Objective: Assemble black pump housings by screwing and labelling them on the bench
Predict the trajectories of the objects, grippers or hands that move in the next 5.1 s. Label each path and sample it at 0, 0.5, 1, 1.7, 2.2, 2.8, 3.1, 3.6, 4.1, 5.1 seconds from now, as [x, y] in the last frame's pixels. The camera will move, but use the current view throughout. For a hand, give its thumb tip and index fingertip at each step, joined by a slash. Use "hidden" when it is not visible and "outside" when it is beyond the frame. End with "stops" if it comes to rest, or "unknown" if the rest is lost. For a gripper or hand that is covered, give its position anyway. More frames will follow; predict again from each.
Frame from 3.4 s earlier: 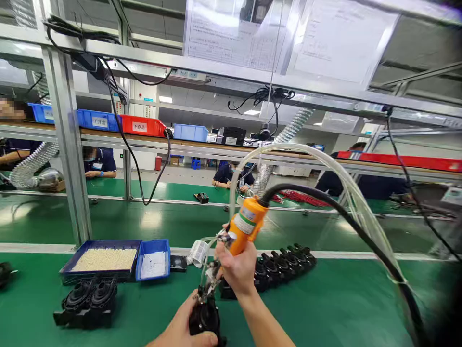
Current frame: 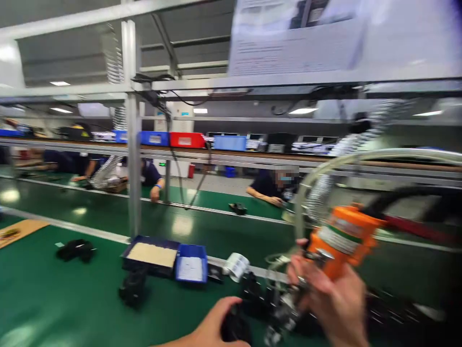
orange electric screwdriver: hidden hidden [317, 245] [337, 252] [332, 250] [283, 252] [284, 249] [332, 244] [310, 239] [348, 251]
black pump housing: [235, 326] [252, 340] [251, 334] [249, 340] [252, 334] [251, 333] [252, 339] outside outside [240, 314]
left hand: outside/[243, 302] outside/[243, 305] outside/[246, 309] outside/[243, 307] outside/[248, 305] outside/[258, 314] outside/[256, 310] outside/[258, 324] outside/[259, 329] [243, 324]/[230, 287]

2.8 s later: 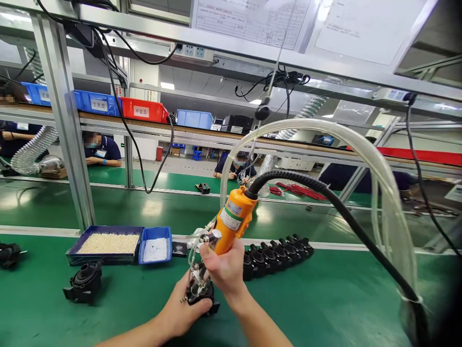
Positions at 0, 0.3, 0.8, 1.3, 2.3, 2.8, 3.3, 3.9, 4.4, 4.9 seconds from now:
orange electric screwdriver: [232, 221] [233, 218] [268, 208] [254, 207] [278, 212] [249, 208] [237, 211] [273, 213] [269, 212] [267, 211]
black pump housing: [201, 294] [201, 296] [205, 302] [205, 303] [193, 278] [194, 276] [193, 278] [195, 264] stops
black pump housing: [84, 282] [84, 282] [84, 282] [84, 282] [84, 282] [84, 282] [84, 282] [90, 277] [198, 305] [199, 302]
left hand: [209, 302]/[211, 271] [212, 304]/[209, 269] [214, 320]/[211, 279] [215, 319]/[211, 282] [198, 283]/[190, 255] [200, 285]/[192, 256] [199, 285]/[190, 255] [78, 288]/[99, 255] [205, 332]/[200, 286] [202, 307]/[197, 270]
right hand: [197, 242]/[211, 234] [202, 238]/[214, 231] [238, 222]/[242, 210] [221, 223]/[228, 216] [237, 226]/[247, 213] [216, 224]/[226, 222] [210, 228]/[221, 224] [246, 228]/[248, 228] [238, 230]/[243, 220] [230, 227]/[240, 212]

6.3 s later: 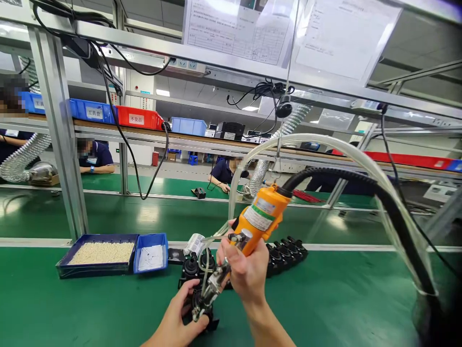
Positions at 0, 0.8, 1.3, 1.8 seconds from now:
orange electric screwdriver: [259, 220] [231, 228] [260, 214] hidden
left hand: [205, 319]/[201, 283] [208, 321]/[202, 280] [205, 334]/[200, 287] [209, 334]/[205, 292]
right hand: [221, 239]/[228, 222] [200, 250]/[212, 238] [232, 229]/[236, 217] unknown

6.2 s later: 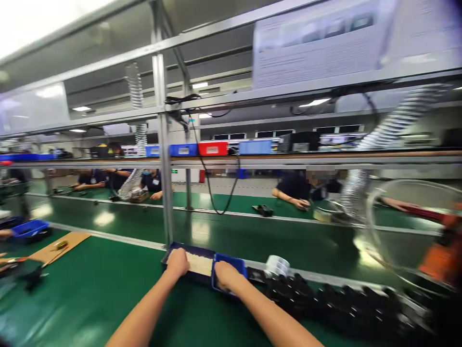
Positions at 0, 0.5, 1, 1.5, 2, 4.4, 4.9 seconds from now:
dark blue tray of cream parts: [191, 263] [159, 264] [126, 249] stops
small blue bin of white parts: [229, 274] [191, 272] [189, 272] [189, 273] [166, 262] [152, 258] [152, 258]
small black square tray: [256, 277] [256, 277] [256, 277] [250, 278] hidden [203, 276] [203, 276]
left hand: [191, 262]/[187, 258] [159, 255]/[158, 260] [166, 259]/[165, 264] [194, 295]/[198, 297] [167, 278]/[170, 284] outside unknown
right hand: [212, 270]/[214, 264] [180, 279]/[183, 273] [177, 270]/[180, 264] [234, 269]/[237, 264] unknown

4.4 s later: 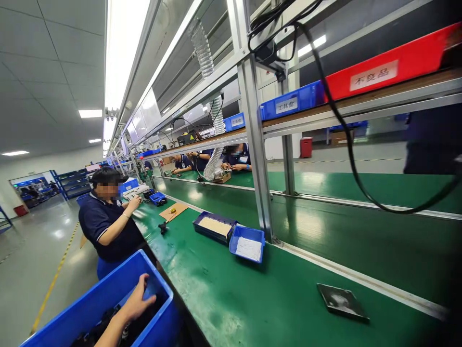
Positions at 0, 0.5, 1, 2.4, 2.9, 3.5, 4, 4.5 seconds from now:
black pump housing part: hidden hidden [245, 321] outside outside outside outside outside

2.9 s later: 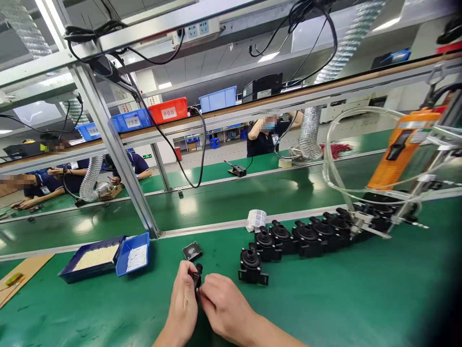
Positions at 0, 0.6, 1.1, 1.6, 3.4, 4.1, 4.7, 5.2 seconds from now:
black pump housing part: [196, 281] [196, 272] [183, 299] stops
small white pin: hidden hidden hidden hidden hidden [206, 270] [213, 278] [211, 278]
tiny cream washer: hidden hidden hidden hidden hidden [161, 244] [206, 277] [208, 279]
left hand: [190, 276]/[199, 280] [193, 262]/[196, 265] [187, 243]/[185, 246] [193, 238]/[191, 236] [108, 250]/[103, 248] [158, 246]/[160, 248] [205, 280]/[201, 260] [206, 283]/[205, 261]
right hand: [205, 292]/[205, 307] [204, 277]/[203, 290] [206, 275]/[202, 256] [207, 277]/[202, 261] [135, 261]/[137, 253] [204, 282]/[202, 265] [215, 274]/[214, 276] [213, 275]/[214, 281]

